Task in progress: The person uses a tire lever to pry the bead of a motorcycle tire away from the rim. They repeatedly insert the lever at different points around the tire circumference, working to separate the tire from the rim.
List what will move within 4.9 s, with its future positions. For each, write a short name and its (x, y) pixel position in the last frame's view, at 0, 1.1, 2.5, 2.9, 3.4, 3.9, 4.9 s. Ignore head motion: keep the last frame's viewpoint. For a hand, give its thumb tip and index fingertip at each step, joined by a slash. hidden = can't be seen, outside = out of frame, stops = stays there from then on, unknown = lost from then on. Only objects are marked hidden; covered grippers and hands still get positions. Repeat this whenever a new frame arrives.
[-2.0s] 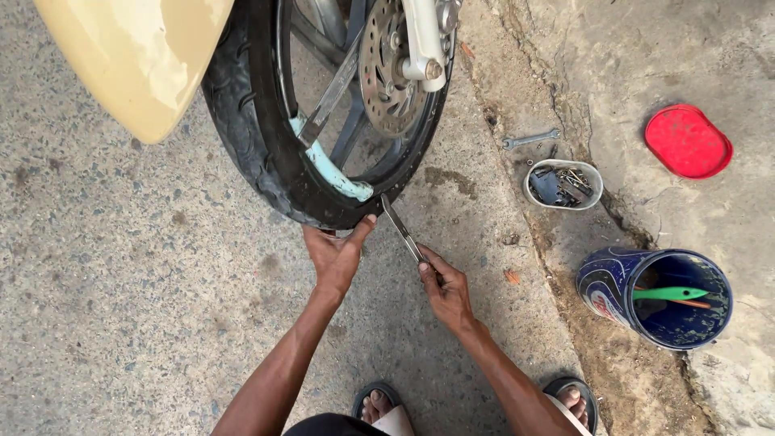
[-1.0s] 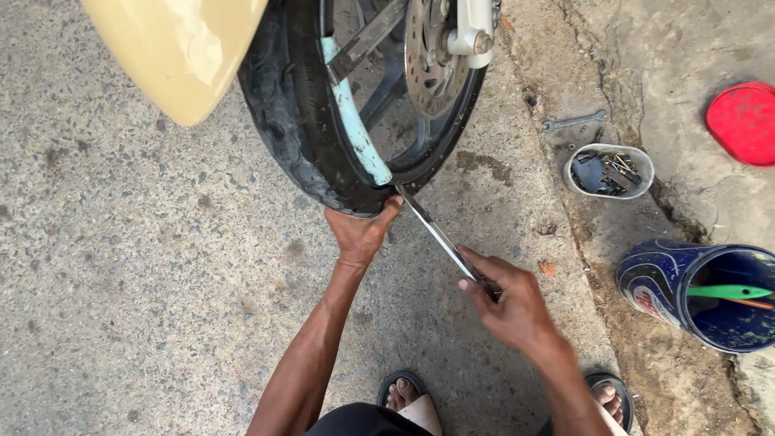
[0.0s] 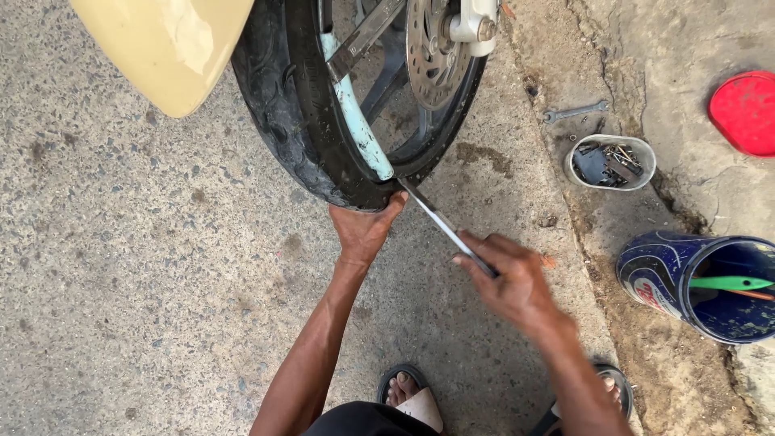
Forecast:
steel tire lever: (448, 230) (428, 227) (488, 179) (477, 114) (454, 145) (430, 157) (440, 200)
motorcycle wheel with black tire: (357, 87) (356, 89) (346, 82) (353, 80) (360, 72) (352, 75) (320, 76)
left hand: (406, 197)/(368, 176) (349, 67)/(345, 6) (370, 147)/(360, 135) (377, 146)/(366, 127) (376, 133)/(375, 124) (371, 117)/(372, 110) (358, 111)/(359, 111)
right hand: (459, 258)/(456, 238) (438, 256)/(437, 234) (563, 108)/(517, 157) (588, 8)/(543, 43) (505, 58)/(485, 104) (436, 124)/(452, 150) (469, 209)/(463, 218)

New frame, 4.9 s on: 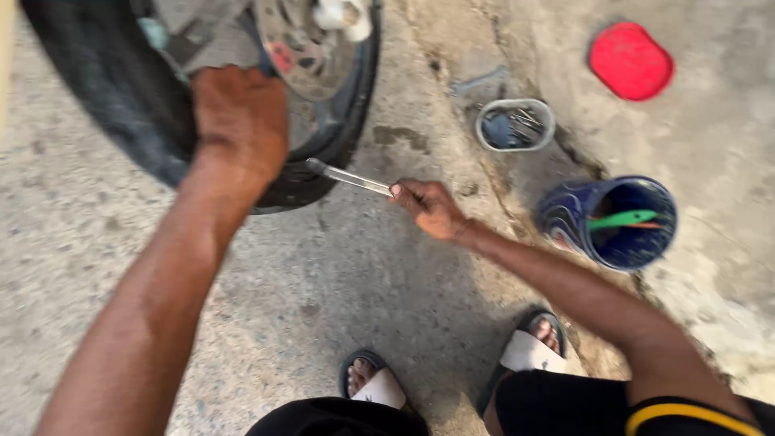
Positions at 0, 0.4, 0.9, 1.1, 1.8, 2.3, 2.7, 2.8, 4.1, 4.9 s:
steel tire lever: (369, 185) (690, 226) (626, 230) (588, 228) (409, 219) (370, 223) (373, 218) (372, 217) (380, 215) (365, 118)
motorcycle wheel with black tire: (212, 79) (236, 80) (236, 84) (235, 84) (245, 76) (238, 80) (236, 83) (234, 83) (238, 89) (252, 80)
left hand: (263, 109)/(266, 109) (272, 145)/(264, 124) (310, 207)/(228, 189) (312, 192)/(258, 171) (325, 187)/(245, 172) (322, 184)/(263, 168) (329, 188)/(263, 171) (332, 186)/(277, 168) (324, 186)/(307, 179) (330, 193)/(306, 178)
right hand: (398, 189)/(396, 199) (729, 243)/(740, 257) (647, 238)/(651, 249) (645, 241)/(649, 251) (439, 243)/(426, 221) (387, 248)/(383, 225) (387, 242)/(384, 219) (386, 241)/(382, 218) (435, 192)/(423, 200) (409, 28)/(392, 68)

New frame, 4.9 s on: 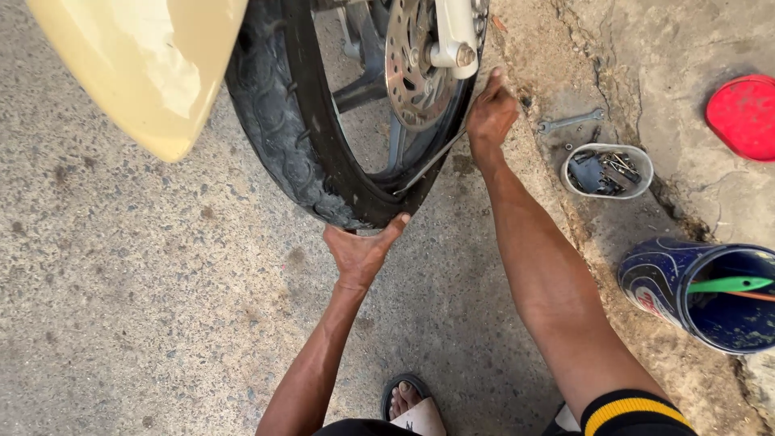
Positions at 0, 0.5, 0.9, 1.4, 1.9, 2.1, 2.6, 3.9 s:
steel tire lever: (448, 148) (460, 207) (469, 273) stops
steel tire lever: (344, 67) (344, 67) (344, 67) (391, 67) (546, 152) (522, 209) (537, 229) (537, 229)
motorcycle wheel with black tire: (351, 103) (363, 95) (365, 85) (370, 81) (361, 94) (358, 97) (358, 87) (357, 109)
light blue rim protector: (339, 140) (339, 140) (339, 140) (339, 140) (339, 140) (339, 140) (366, 183) (370, 173)
left hand: (404, 216)/(382, 198) (418, 212)/(400, 201) (399, 206)/(315, 177) (408, 197)/(341, 179) (388, 193)/(313, 168) (382, 190)/(307, 164) (398, 203)/(320, 186) (399, 204)/(315, 174)
right hand: (503, 63)/(479, 100) (474, 226)/(468, 239) (454, 172)/(449, 158) (379, 117)/(382, 121) (521, 178)/(523, 184) (525, 218)/(529, 217) (400, 177)/(392, 165) (418, 170)/(416, 161)

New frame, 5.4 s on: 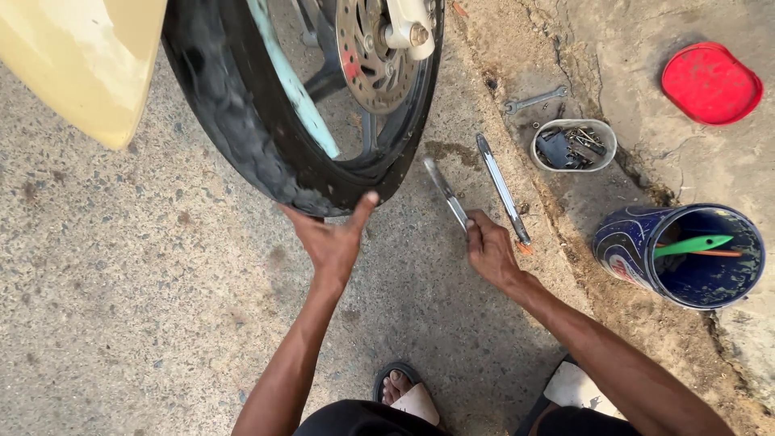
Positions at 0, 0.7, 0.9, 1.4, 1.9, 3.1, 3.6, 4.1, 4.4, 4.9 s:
steel tire lever: (455, 207) (404, 221) (393, 225) (398, 214) (418, 184) (410, 224) (403, 217) (431, 179) (423, 129) (428, 186)
left hand: (374, 204)/(275, 184) (360, 192)/(299, 180) (351, 190)/(322, 176) (353, 191)/(330, 177) (359, 196)/(318, 173) (383, 195)/(324, 181) (371, 196)/(357, 186) (375, 199)/(360, 187) (394, 200)/(350, 181) (341, 181)/(269, 157)
right hand: (466, 226)/(455, 220) (418, 245)/(411, 223) (404, 248)/(399, 226) (416, 238)/(405, 219) (449, 197)/(440, 181) (422, 244)/(414, 229) (411, 235)/(405, 220) (451, 197)/(463, 196) (455, 118)/(449, 107) (448, 199)/(444, 198)

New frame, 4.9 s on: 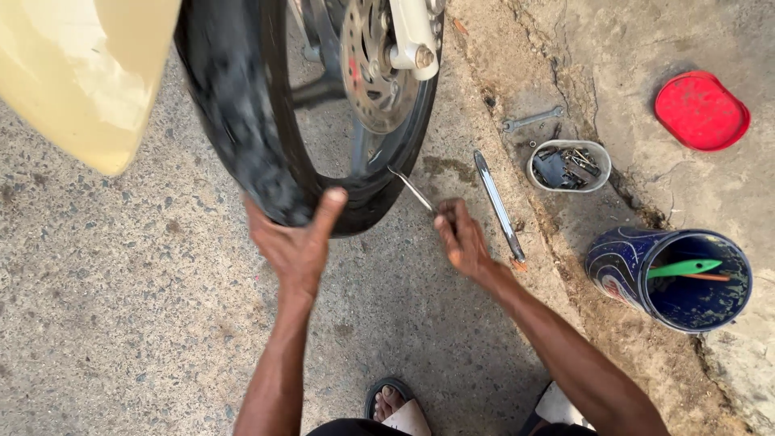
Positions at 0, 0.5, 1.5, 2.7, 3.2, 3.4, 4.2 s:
steel tire lever: (424, 201) (398, 240) (425, 150) (382, 240) (403, 224) (410, 184) (429, 205)
motorcycle wheel with black tire: (310, 103) (309, 107) (311, 114) (323, 107) (329, 111) (330, 114) (316, 105)
left hand: (340, 200)/(266, 171) (366, 212)/(307, 190) (383, 226)/(310, 188) (352, 206)/(302, 180) (350, 208)/(316, 180) (367, 218)/(295, 177) (356, 208)/(311, 183)
right hand: (443, 214)/(439, 212) (405, 266)/(400, 246) (445, 142)/(424, 138) (394, 263)/(386, 244) (415, 237)/(401, 219) (449, 174)/(439, 173) (434, 219)/(431, 218)

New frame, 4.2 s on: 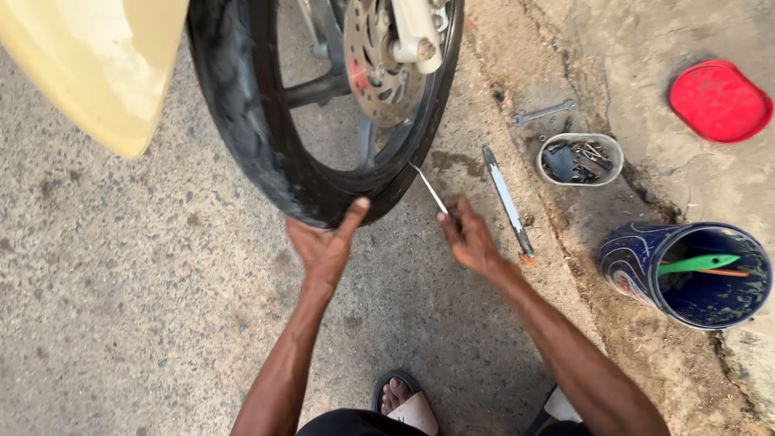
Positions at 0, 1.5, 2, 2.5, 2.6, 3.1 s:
steel tire lever: (438, 200) (405, 199) (423, 153) (419, 177) (435, 179) (459, 92)
light blue rim protector: hidden (433, 81) (433, 81) (433, 81) (433, 81) (428, 104)
left hand: (362, 199)/(320, 176) (347, 206)/(308, 175) (357, 213)/(303, 174) (356, 212)/(303, 180) (351, 210)/(302, 178) (357, 194)/(274, 182)
right hand: (443, 214)/(440, 213) (439, 200)/(407, 193) (432, 168)/(410, 160) (432, 180)/(427, 182) (441, 181)/(443, 180) (428, 91)/(443, 107)

